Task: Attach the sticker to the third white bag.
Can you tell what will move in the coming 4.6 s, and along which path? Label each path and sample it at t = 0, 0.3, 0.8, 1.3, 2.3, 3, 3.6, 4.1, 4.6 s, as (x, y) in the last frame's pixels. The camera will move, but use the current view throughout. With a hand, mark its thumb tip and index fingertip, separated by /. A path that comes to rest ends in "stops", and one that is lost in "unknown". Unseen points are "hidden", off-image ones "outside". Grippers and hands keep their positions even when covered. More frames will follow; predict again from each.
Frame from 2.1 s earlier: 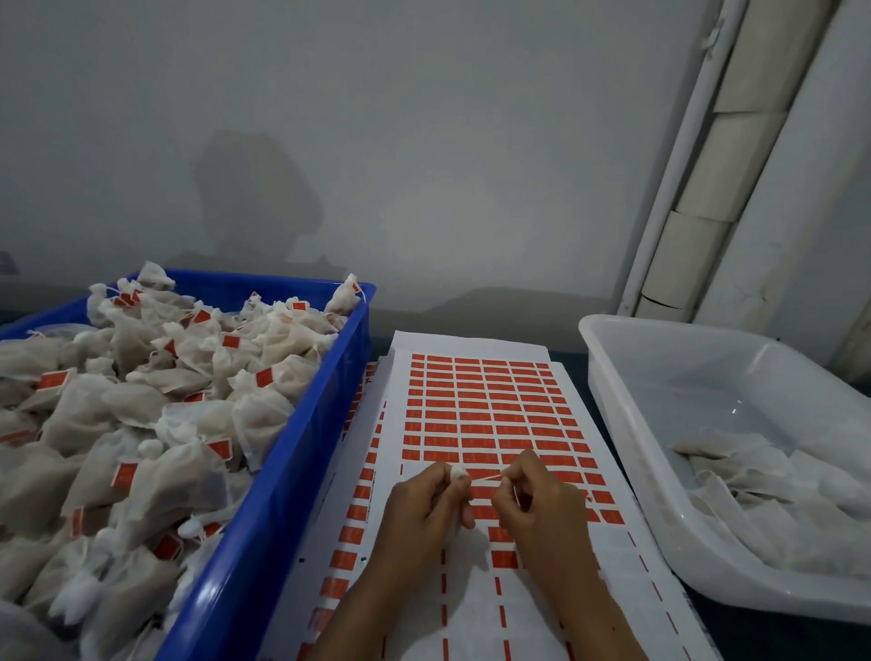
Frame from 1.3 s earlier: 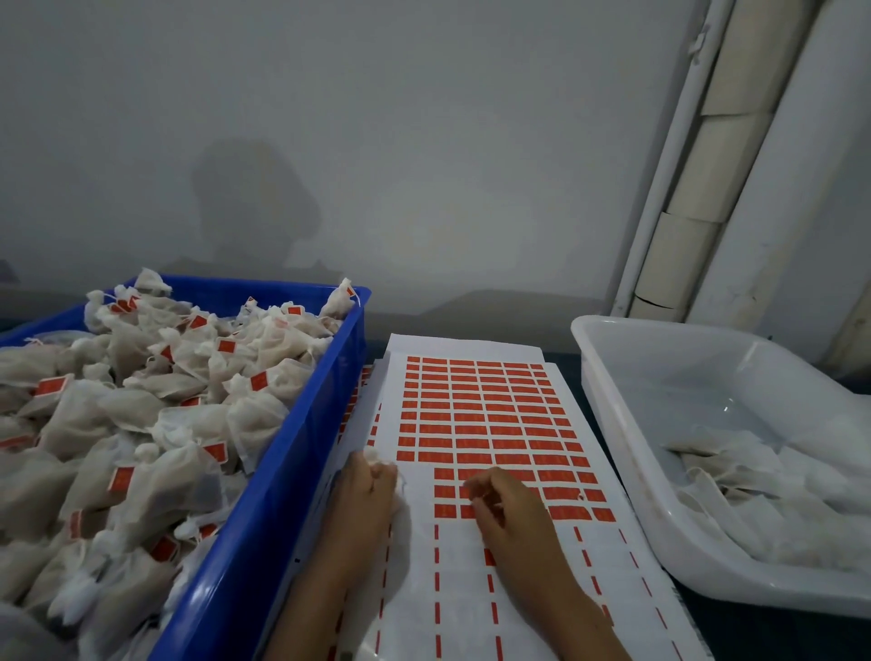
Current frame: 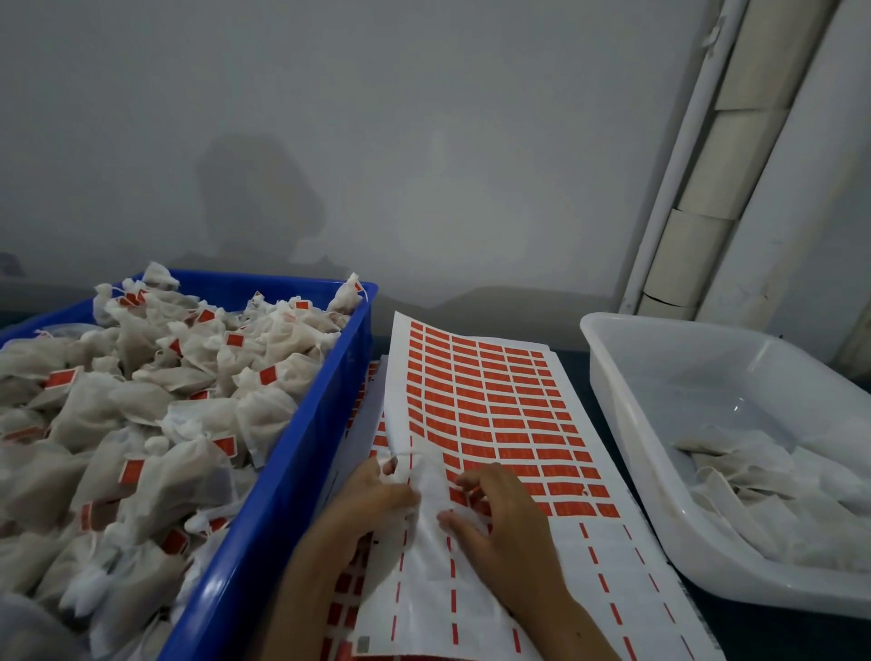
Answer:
white drawstring bag: (393, 472) (397, 472) (402, 477) (396, 475) (441, 509) (454, 530) (447, 532) stops
small red sticker: (461, 499) (470, 501) (478, 496) (484, 492) (500, 452) (502, 441) (532, 438) (481, 468) (485, 474)
left hand: (421, 490)/(407, 472) (428, 487)/(411, 466) (435, 488)/(415, 462) (425, 491)/(407, 466) (445, 450)/(457, 463) (477, 475)/(486, 486) (467, 471)/(474, 481) stops
right hand: (428, 512)/(448, 478) (434, 510)/(451, 487) (453, 501)/(456, 501) (488, 480)/(487, 485) (496, 474)/(490, 471) (481, 471)/(481, 471) (528, 454)/(530, 446) (481, 471)/(495, 461) (478, 474)/(487, 467)

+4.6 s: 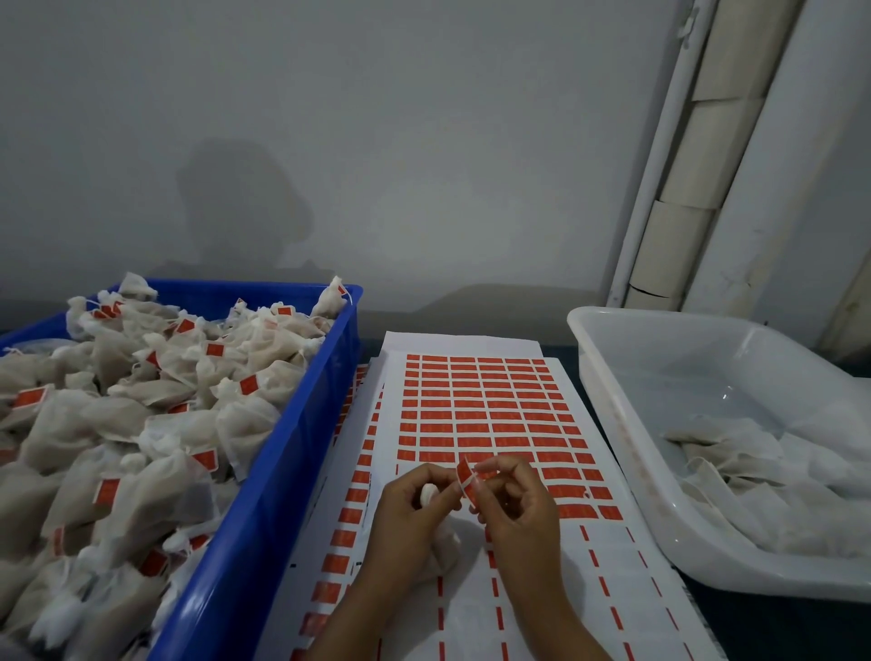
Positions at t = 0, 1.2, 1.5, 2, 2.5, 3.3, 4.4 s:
left hand: (461, 473)/(468, 481) (466, 477)/(474, 485) (457, 472)/(465, 485) (458, 474)/(467, 493) (449, 500)/(459, 499) (447, 473)/(450, 486) (458, 483)/(459, 489)
right hand: (467, 476)/(476, 468) (464, 477)/(470, 464) (469, 475)/(479, 451) (467, 479)/(469, 480) (486, 469)/(479, 471) (477, 474)/(476, 459) (473, 480)/(472, 484)

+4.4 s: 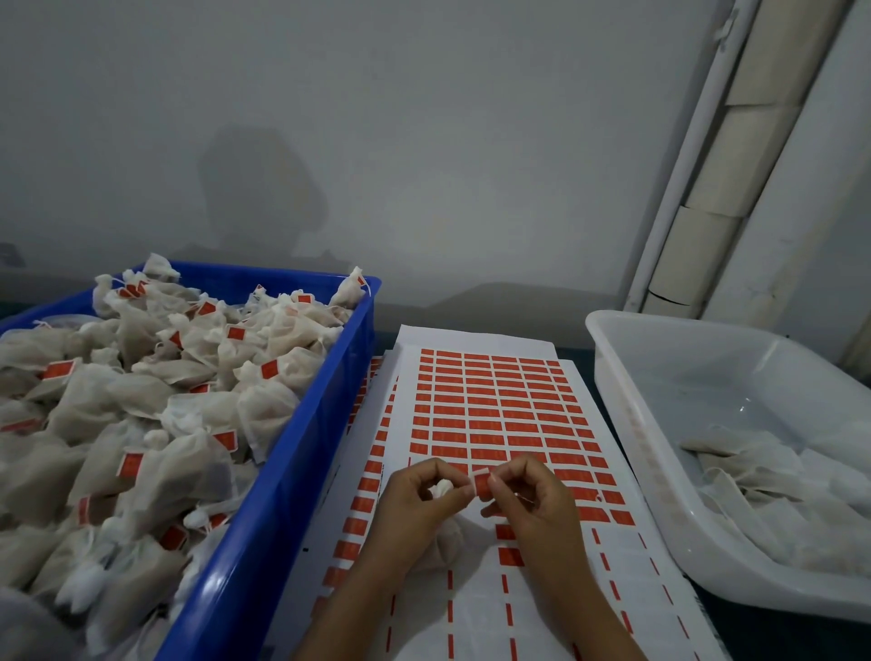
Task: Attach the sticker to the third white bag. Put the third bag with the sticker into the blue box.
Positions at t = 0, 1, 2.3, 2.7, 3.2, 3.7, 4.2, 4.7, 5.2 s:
white drawstring bag: (445, 537) (448, 539) (451, 540) (449, 541) (438, 526) (325, 312) (213, 343) (163, 294) hidden
left hand: (471, 479)/(472, 485) (473, 475)/(478, 485) (481, 493)/(483, 500) (482, 489)/(473, 487) (449, 539)/(430, 522) (316, 309)/(320, 326) (225, 353)/(210, 366) (219, 324)/(161, 306) (484, 435)/(476, 429)
right hand: (487, 477)/(486, 480) (484, 479)/(489, 480) (481, 478)/(477, 499) (483, 479)/(474, 500) (482, 487)/(480, 466) (486, 489)/(479, 475) (486, 493)/(476, 487) (486, 492)/(475, 491) (498, 485)/(481, 485)

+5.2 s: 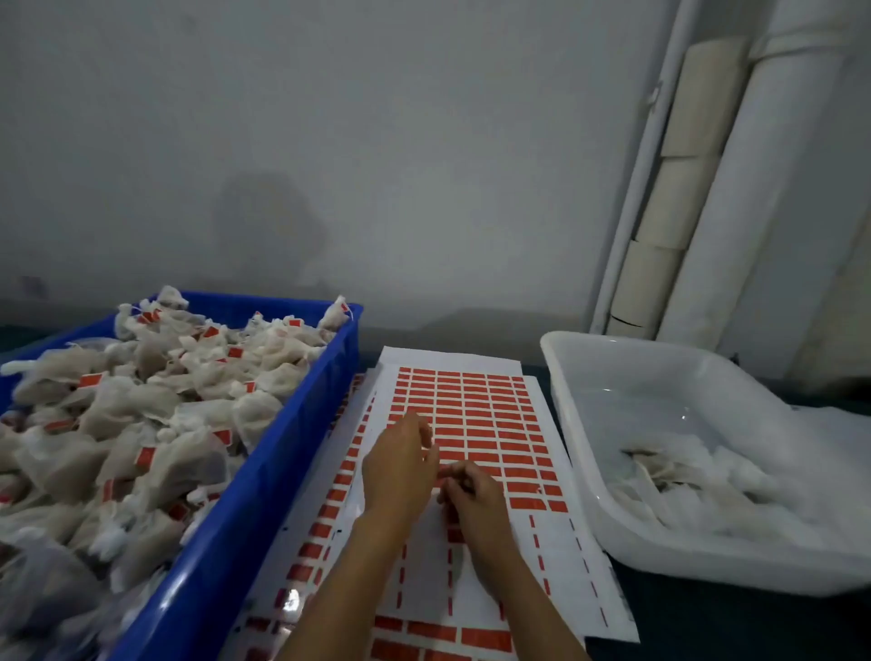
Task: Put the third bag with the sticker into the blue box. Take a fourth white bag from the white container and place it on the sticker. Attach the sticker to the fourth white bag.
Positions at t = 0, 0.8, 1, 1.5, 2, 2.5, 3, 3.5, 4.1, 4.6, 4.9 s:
white drawstring bag: hidden hidden (654, 477) (636, 426) (462, 474) (433, 479) (441, 459) (429, 489) (423, 491) stops
left hand: (438, 434)/(431, 429) (469, 475)/(459, 474) (467, 474)/(458, 472) (460, 475)/(456, 476) (443, 457)/(445, 429) (430, 453)/(419, 452) (431, 450)/(446, 452) (452, 474)/(437, 460) (446, 463)/(442, 466) (435, 462)/(438, 470) (439, 460)/(441, 460)
right hand: (449, 476)/(433, 475) (626, 422)/(625, 415) (633, 485)/(650, 480) (648, 390)/(658, 398) (452, 431)/(449, 434) (458, 456)/(458, 459) (434, 463)/(441, 444) (445, 467)/(437, 464) (448, 468)/(449, 470) (422, 480)/(428, 466) (439, 471)/(438, 465)

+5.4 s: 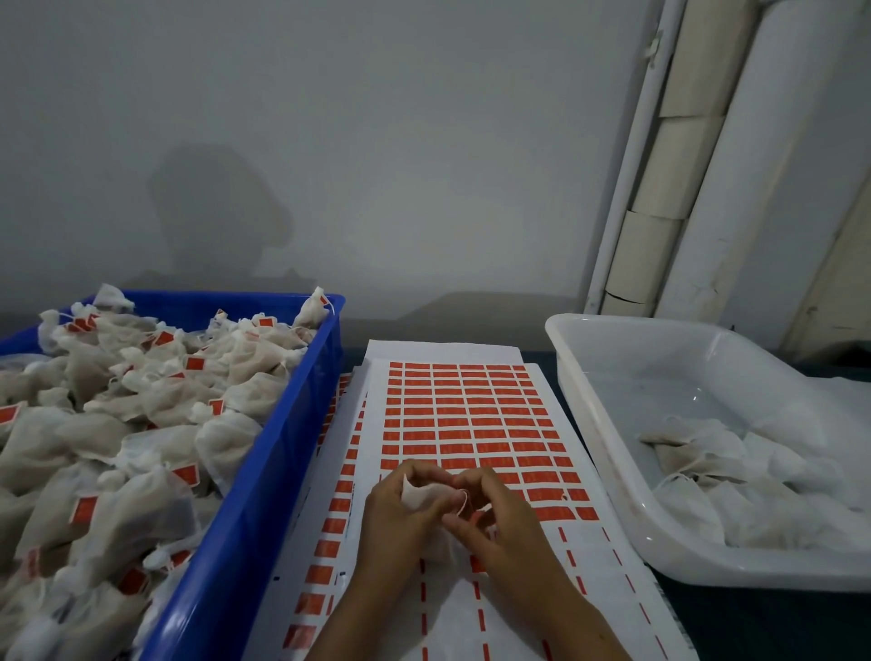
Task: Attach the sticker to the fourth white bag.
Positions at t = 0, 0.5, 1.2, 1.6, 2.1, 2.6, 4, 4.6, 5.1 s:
left hand: (460, 489)/(447, 475) (461, 487)/(452, 482) (458, 482)/(456, 486) (445, 472)/(432, 471) (450, 475)/(440, 468) (457, 477)/(453, 474) (455, 480)/(467, 487) (440, 475)/(447, 467) (450, 482)/(449, 476)
right hand: (439, 511)/(443, 485) (462, 491)/(459, 495) (458, 504)/(464, 499) (480, 484)/(493, 484) (466, 481)/(467, 456) (456, 489)/(462, 490) (461, 499)/(461, 475) (461, 487)/(455, 488) (462, 488)/(457, 481)

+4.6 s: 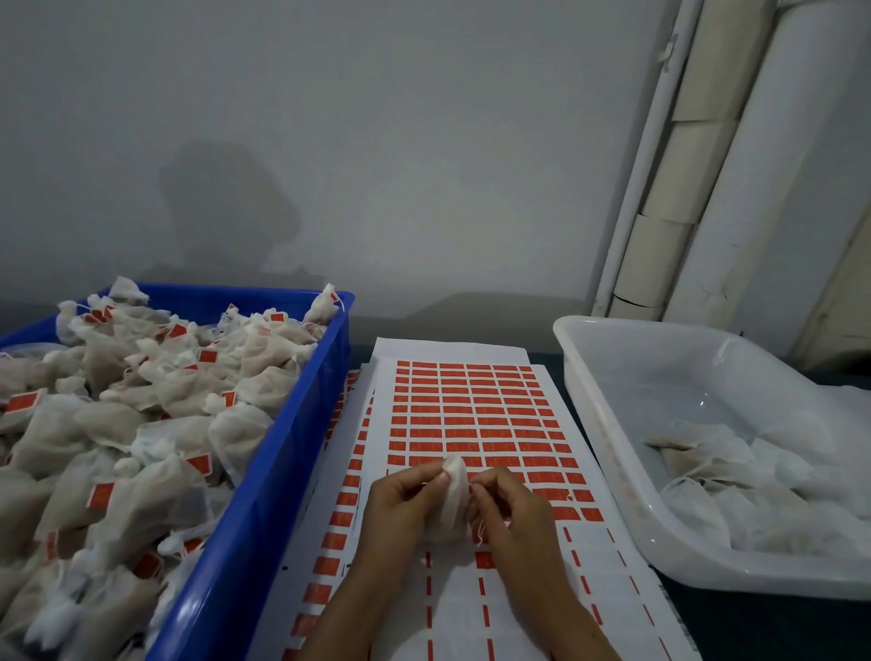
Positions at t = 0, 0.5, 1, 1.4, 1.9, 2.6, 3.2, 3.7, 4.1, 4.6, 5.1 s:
white drawstring bag: (450, 502) (452, 509) (448, 521) (453, 521) (458, 520) (460, 519) (465, 524) (462, 525) (457, 523) stops
left hand: (448, 472)/(454, 464) (457, 479)/(457, 473) (454, 479)/(446, 484) (463, 483)/(446, 474) (470, 485)/(453, 470) (470, 489)/(455, 475) (480, 494)/(460, 475) (472, 490)/(459, 479) (465, 483)/(458, 476) (462, 485)/(461, 489) (460, 493)/(460, 494)
right hand: (468, 485)/(462, 485) (469, 485)/(464, 478) (468, 483)/(467, 491) (466, 489)/(464, 494) (468, 490)/(461, 485) (471, 480)/(468, 483) (477, 478)/(466, 477) (474, 482)/(463, 478) (475, 478)/(464, 481) (468, 489)/(460, 482) (466, 497)/(462, 504)

